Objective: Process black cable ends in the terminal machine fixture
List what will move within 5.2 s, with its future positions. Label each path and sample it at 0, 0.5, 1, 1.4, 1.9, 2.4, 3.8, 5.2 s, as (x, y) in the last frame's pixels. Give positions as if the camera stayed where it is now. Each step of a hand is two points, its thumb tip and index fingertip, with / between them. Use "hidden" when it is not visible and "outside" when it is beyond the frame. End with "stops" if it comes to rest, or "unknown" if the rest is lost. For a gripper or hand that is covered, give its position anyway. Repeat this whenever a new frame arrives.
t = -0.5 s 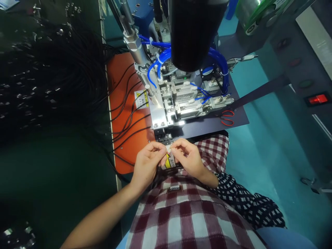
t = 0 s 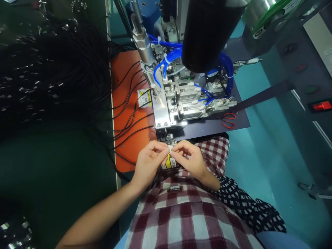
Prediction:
black cable: (127, 161) (127, 161) (125, 159) (125, 156) stops
left hand: (169, 150)/(165, 152) (170, 151)/(168, 152) (162, 144)/(166, 142) (157, 141)/(164, 137) (157, 141)/(164, 137) (159, 142)/(166, 137) (157, 141)/(163, 139) (157, 141)/(163, 138)
right hand: (171, 153)/(172, 153) (174, 149)/(175, 154) (176, 137)/(176, 140) (173, 135)/(175, 139) stops

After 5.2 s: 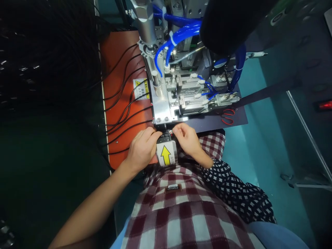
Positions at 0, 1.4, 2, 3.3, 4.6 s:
black cable: (120, 152) (121, 153) (121, 151) (119, 157) (126, 130)
left hand: (156, 137)/(161, 134) (156, 138)/(162, 134) (156, 137)/(163, 134) (146, 154)/(150, 138) (137, 140)/(138, 126)
right hand: (174, 129)/(173, 132) (173, 130)/(174, 133) (173, 129)/(174, 133) (176, 129)/(176, 133) (190, 133)/(189, 138)

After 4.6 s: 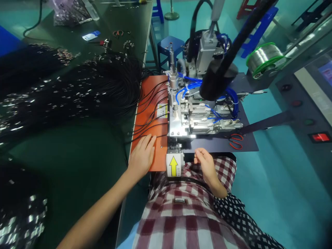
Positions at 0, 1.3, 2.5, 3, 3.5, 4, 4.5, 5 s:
black cable: hidden (154, 159) (145, 156) stops
left hand: (154, 148)/(156, 137) (140, 162)/(144, 159) (184, 160)/(184, 164) (181, 156)/(184, 155) (183, 158)/(181, 159) (180, 156)/(182, 155) (181, 157)/(179, 159) (180, 156)/(176, 157)
right hand: (197, 149)/(196, 154) (182, 164)/(180, 156) (187, 159)/(187, 161) (185, 159)/(187, 164) (182, 162)/(184, 166) (182, 159)/(182, 162) stops

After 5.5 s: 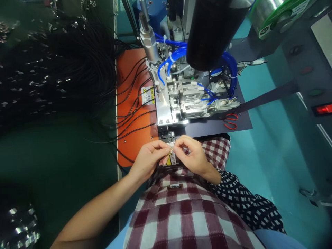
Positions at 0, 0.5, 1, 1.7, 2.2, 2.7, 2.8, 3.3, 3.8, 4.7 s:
left hand: (173, 149)/(169, 153) (172, 149)/(169, 152) (173, 148)/(169, 152) (171, 149)/(169, 153) (172, 149)/(170, 154) (172, 149)/(168, 153) (172, 149)/(168, 153) (171, 149)/(169, 153) (172, 155)/(175, 153) (160, 140)/(167, 135)
right hand: (174, 146)/(176, 151) (176, 144)/(176, 148) (173, 146)/(175, 151) (173, 147)/(175, 151) (173, 149)/(175, 151) (172, 148)/(174, 152) (173, 148)/(175, 152) (174, 148)/(174, 148) (173, 148)/(177, 154) (175, 133)/(176, 136)

